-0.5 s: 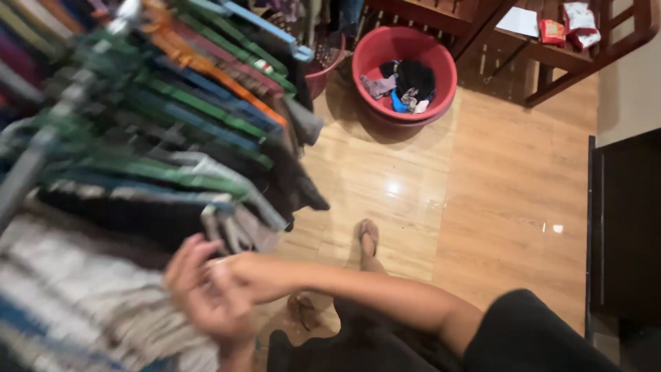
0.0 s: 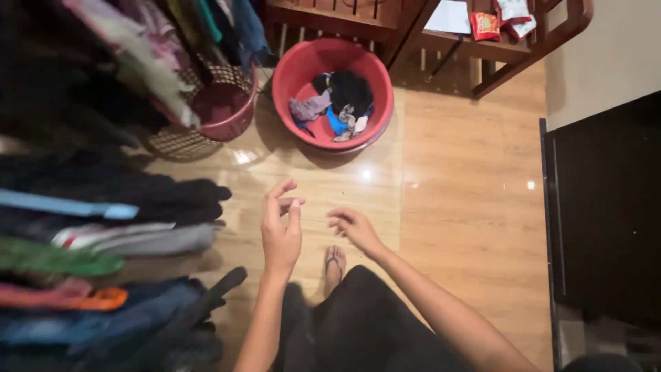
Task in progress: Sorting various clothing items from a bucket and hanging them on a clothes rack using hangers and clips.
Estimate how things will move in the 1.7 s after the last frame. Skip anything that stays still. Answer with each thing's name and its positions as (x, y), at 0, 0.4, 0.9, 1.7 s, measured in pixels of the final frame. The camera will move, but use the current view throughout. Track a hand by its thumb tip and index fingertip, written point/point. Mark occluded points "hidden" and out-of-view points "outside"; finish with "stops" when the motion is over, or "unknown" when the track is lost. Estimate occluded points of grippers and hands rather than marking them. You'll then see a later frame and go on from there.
grey patterned sock: (347, 118) (347, 118) (347, 118) (325, 119)
small dark blue sock: hidden (363, 108) (363, 108) (344, 100)
left hand: (293, 199)/(287, 179) (305, 161)/(307, 157) (309, 126)/(309, 125) (320, 117)/(319, 115)
right hand: (333, 217)/(326, 212) (374, 196)/(370, 192) (352, 162)/(350, 154) (351, 121)/(351, 123)

